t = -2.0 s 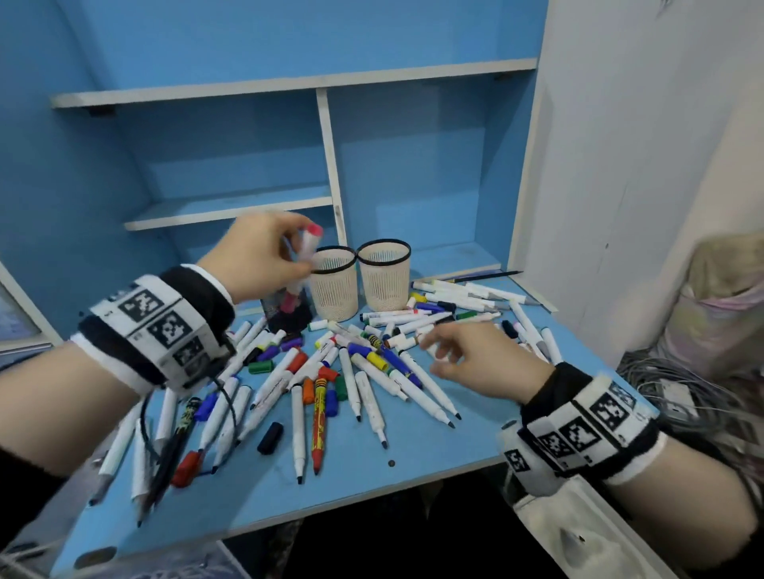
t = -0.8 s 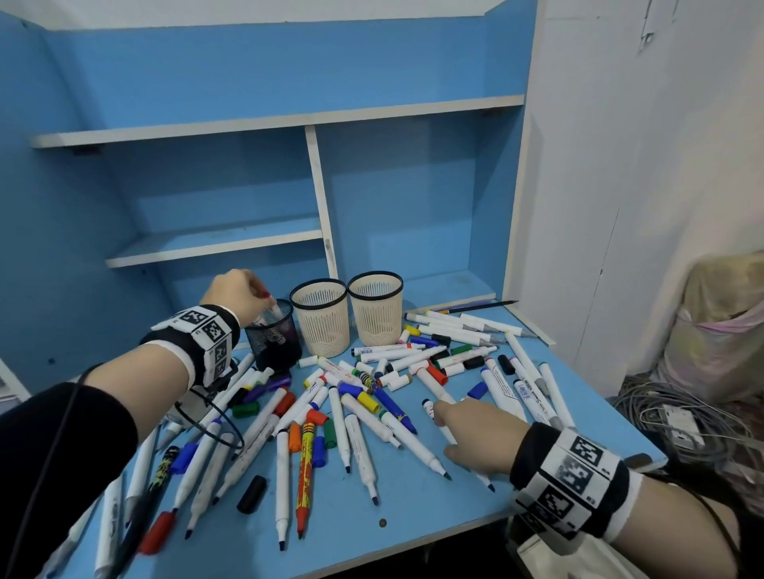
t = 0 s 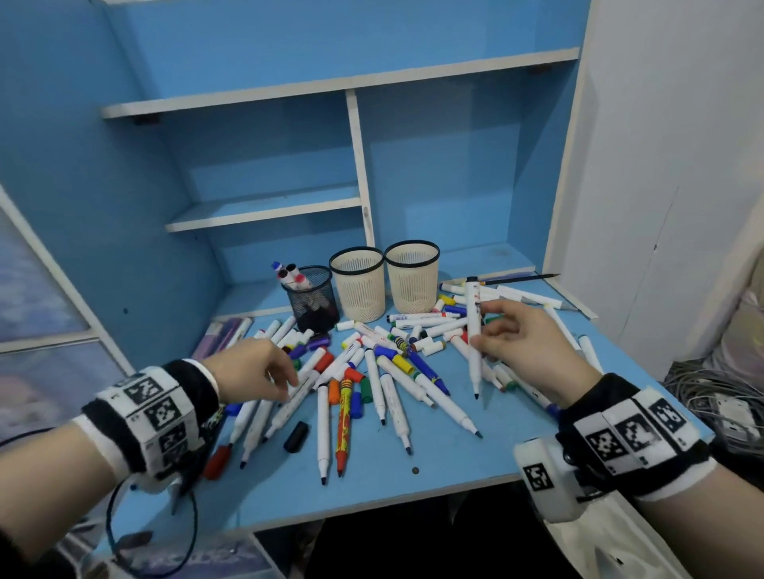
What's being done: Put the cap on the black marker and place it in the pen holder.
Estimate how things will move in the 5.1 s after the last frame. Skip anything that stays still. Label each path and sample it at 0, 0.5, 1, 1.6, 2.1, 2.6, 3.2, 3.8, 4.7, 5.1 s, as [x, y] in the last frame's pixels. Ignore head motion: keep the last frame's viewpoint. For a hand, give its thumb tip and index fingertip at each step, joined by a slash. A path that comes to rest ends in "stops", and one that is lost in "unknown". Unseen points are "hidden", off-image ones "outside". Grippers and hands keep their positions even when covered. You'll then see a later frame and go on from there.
white marker with black end: [474, 338] [471, 350] [460, 353] [467, 341] [472, 352] [473, 348] [485, 345] [487, 304] [449, 330] [426, 324]
black marker cap: hidden hidden hidden hidden hidden hidden [326, 320] [386, 330] [364, 339] [366, 345]
left hand: [289, 396]/[298, 387] [305, 440]/[311, 425] [310, 357]/[314, 354] [285, 357]/[280, 346] [293, 358]/[287, 348] [320, 333]/[325, 326] [320, 330]/[330, 316] [390, 344]/[393, 320] [397, 339]/[408, 334] [382, 342]/[390, 339]
right hand: [468, 335]/[469, 310] [465, 349]/[468, 322] [455, 352]/[460, 322] [462, 343]/[469, 313] [467, 350]/[474, 322] [468, 347]/[476, 320] [483, 342]/[489, 315] [493, 304]/[537, 258] [440, 338]/[488, 300] [429, 330]/[460, 285]

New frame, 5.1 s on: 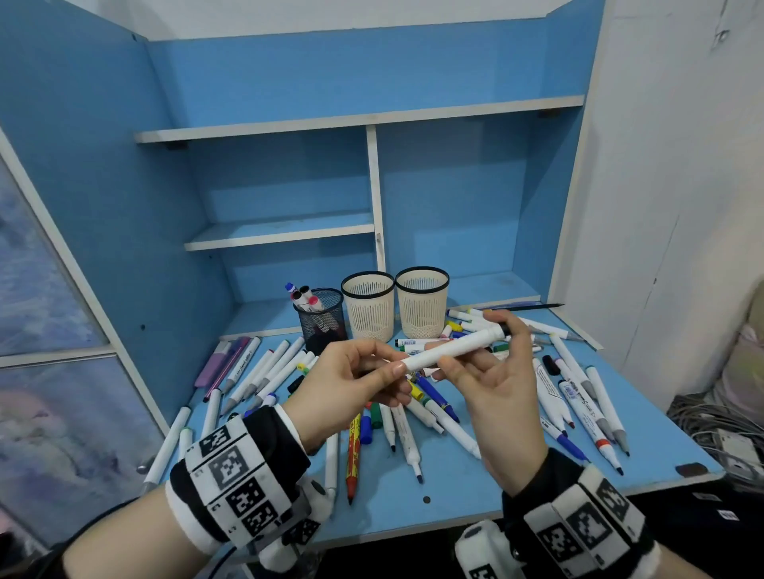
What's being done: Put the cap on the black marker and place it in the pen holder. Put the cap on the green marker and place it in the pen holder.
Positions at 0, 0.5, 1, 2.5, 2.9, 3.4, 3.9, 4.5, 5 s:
white marker with black end: [444, 351] [427, 343] [299, 259] [324, 300] stops
black marker cap: [384, 369] [334, 329] [294, 298] hidden hidden hidden hidden hidden hidden
white marker with green end: [454, 430] [454, 430] [457, 431] [497, 338] [490, 350] [491, 359] [490, 381] [495, 387] [487, 369]
green marker cap: [300, 391] [300, 391] [300, 391] hidden hidden hidden [306, 385] [303, 381] [347, 356]
left hand: [399, 367]/[407, 364] [428, 354]/[433, 338] [311, 239]/[310, 214] [350, 386]/[349, 379] [345, 422]/[343, 417] [307, 384]/[311, 379] [299, 389]/[295, 377] [301, 398]/[306, 373] [354, 369]/[354, 352]
right hand: [447, 356]/[478, 314] [422, 351]/[432, 322] [452, 430]/[450, 433] [475, 365]/[480, 330] [469, 375]/[476, 340] [470, 382]/[477, 344] [472, 393]/[476, 366] [477, 401]/[479, 374] [470, 376]/[524, 318]

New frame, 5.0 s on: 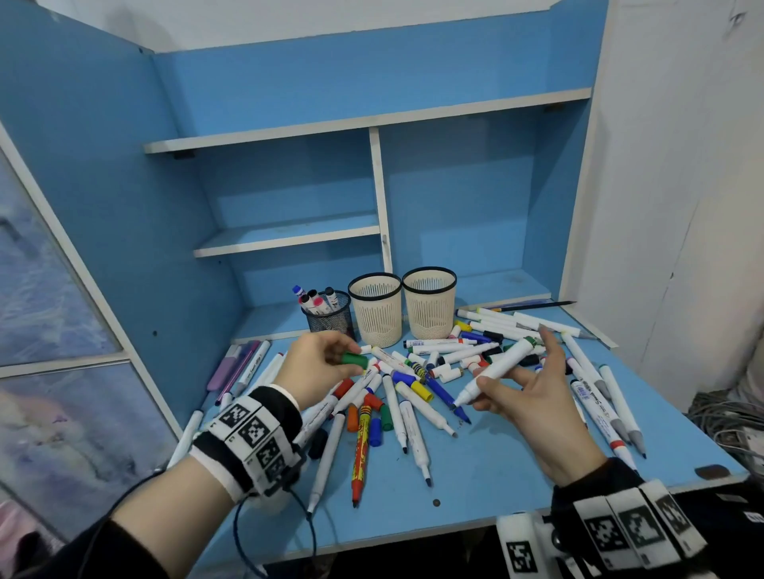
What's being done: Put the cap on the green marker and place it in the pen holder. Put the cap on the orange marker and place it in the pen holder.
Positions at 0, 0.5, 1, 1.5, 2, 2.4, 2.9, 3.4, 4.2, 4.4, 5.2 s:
white marker with green end: [495, 370] [503, 347] [502, 357] [471, 353] [392, 281] [347, 266] [342, 287] [337, 303] stops
green marker cap: [353, 359] [422, 364] [438, 369] [417, 369] [364, 312] [333, 294] hidden hidden hidden hidden hidden
orange marker with yellow label: [361, 455] [361, 455] [361, 455] [361, 455] [361, 454] [359, 457] [346, 471] [341, 414] [255, 383] [256, 380] [271, 360]
orange-red marker cap: [372, 401] [372, 401] [372, 401] [372, 401] [372, 401] [372, 401] [372, 401] [372, 401] [376, 401] [373, 401] [379, 369]
left hand: [362, 372]/[361, 355] [425, 374]/[428, 354] [432, 374]/[445, 355] [406, 368]/[422, 364] [369, 427]/[366, 407] [370, 436]/[365, 406] [375, 429]/[372, 410] [360, 375]/[358, 365] [217, 365]/[207, 358] [216, 362]/[207, 353] [224, 355]/[218, 357]
right hand: [478, 378]/[532, 318] [490, 351]/[538, 309] [473, 363]/[527, 330] [438, 369]/[497, 331] [389, 285]/[399, 245] [352, 264]/[344, 245] [346, 279]/[337, 264] [348, 292]/[334, 280] [389, 408]/[366, 403] [384, 412]/[369, 406] [380, 375]/[359, 369]

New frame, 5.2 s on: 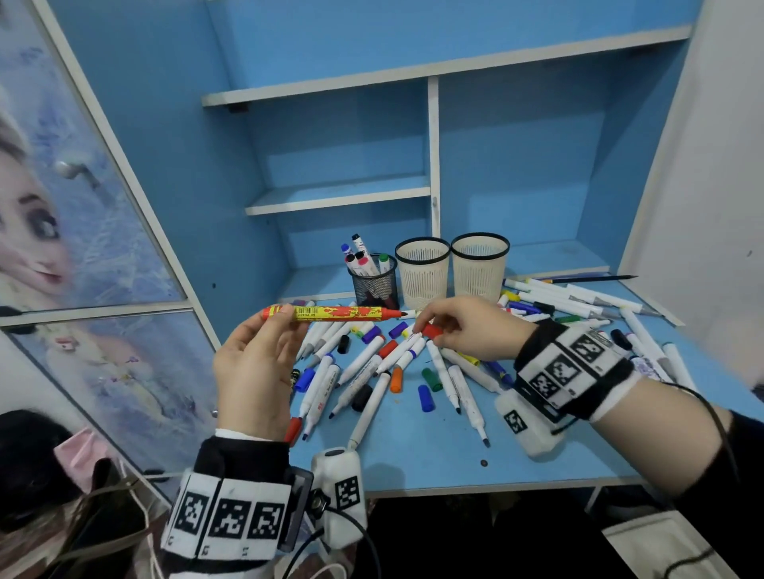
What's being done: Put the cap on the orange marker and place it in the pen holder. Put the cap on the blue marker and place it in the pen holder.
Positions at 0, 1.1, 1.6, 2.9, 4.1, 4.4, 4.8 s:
orange marker with yellow label: [333, 313] [489, 340] [514, 332] [350, 226] [370, 272] stops
orange-red marker cap: [431, 331] [557, 332] [567, 324] [368, 251] hidden hidden hidden
white marker with blue tip: [468, 404] [468, 404] [468, 404] [478, 422] [510, 348] [535, 364] [537, 385]
left hand: [287, 306]/[281, 308] [479, 352]/[477, 335] [478, 339]/[491, 341] [341, 201]/[337, 194] [369, 292]/[373, 284] [371, 414]/[368, 404] [393, 396]/[394, 380]
right hand: [431, 337]/[411, 330] [562, 337]/[544, 316] [543, 332]/[551, 316] [475, 420]/[478, 418] [502, 367]/[501, 335] [522, 373]/[530, 349] [528, 396]/[527, 375]

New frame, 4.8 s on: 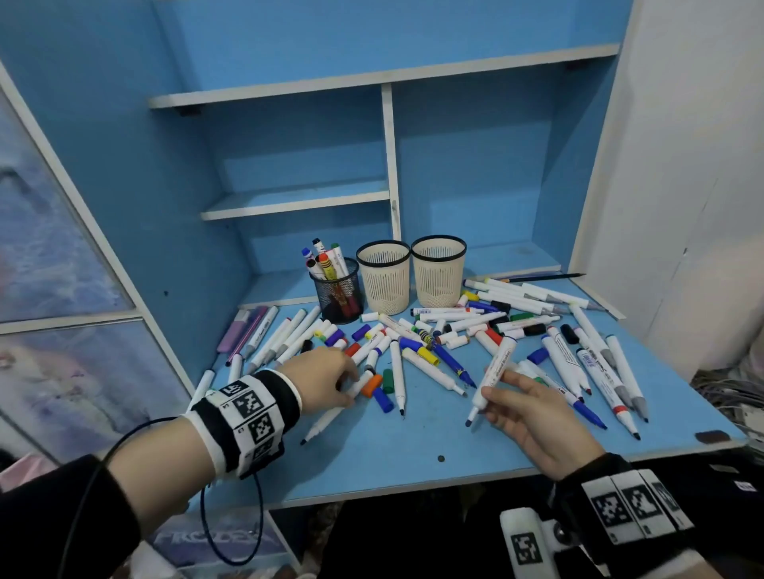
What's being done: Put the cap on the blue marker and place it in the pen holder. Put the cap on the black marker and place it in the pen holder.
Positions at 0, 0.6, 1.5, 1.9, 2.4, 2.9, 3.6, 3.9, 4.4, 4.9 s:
white marker with blue tip: [491, 380] [492, 389] [510, 320] [502, 314] [494, 308] [417, 233] [347, 232] [350, 248] [343, 269] [343, 269]
blue marker cap: [383, 400] [385, 409] [423, 340] [432, 337] [424, 334] [383, 269] [335, 256] hidden hidden hidden
slim white marker with black tip: [334, 409] [334, 409] [334, 409] [334, 409] [334, 409] [336, 405] [320, 378] [317, 323] [317, 328] [337, 409]
left hand: [353, 398]/[355, 382] [383, 405]/[397, 400] [437, 357]/[428, 334] [435, 346]/[436, 327] [421, 322]/[428, 328] [364, 371]/[359, 370] [351, 354]/[362, 326] [323, 316]/[323, 302] [309, 311]/[307, 303] [310, 391]/[310, 388]
right hand: [481, 391]/[481, 371] [482, 398]/[477, 381] [496, 327]/[543, 275] [469, 336]/[531, 270] [456, 328]/[531, 268] [409, 247]/[440, 177] [355, 230]/[340, 213] [351, 240]/[346, 221] [354, 257]/[342, 252] [414, 342]/[401, 346]

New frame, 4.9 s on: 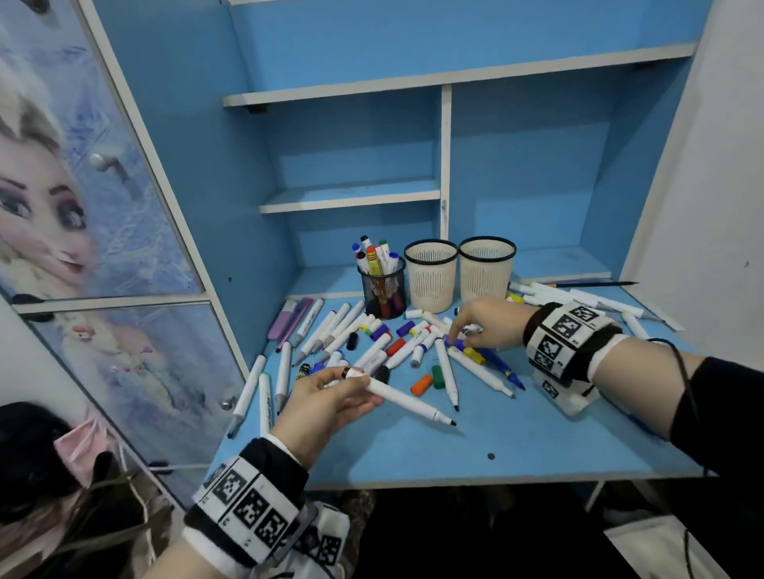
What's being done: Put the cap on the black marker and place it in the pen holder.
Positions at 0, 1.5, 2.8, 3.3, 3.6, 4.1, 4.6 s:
slim white marker with black tip: [400, 398] [442, 411] [436, 407] stops
left hand: [366, 380]/[366, 377] [408, 400]/[406, 390] [402, 394]/[401, 387] stops
right hand: [463, 341]/[449, 344] [404, 331]/[386, 331] [575, 335]/[563, 327] [591, 340]/[578, 335] [578, 337]/[580, 334] [548, 315]/[540, 310] [552, 307]/[549, 307]

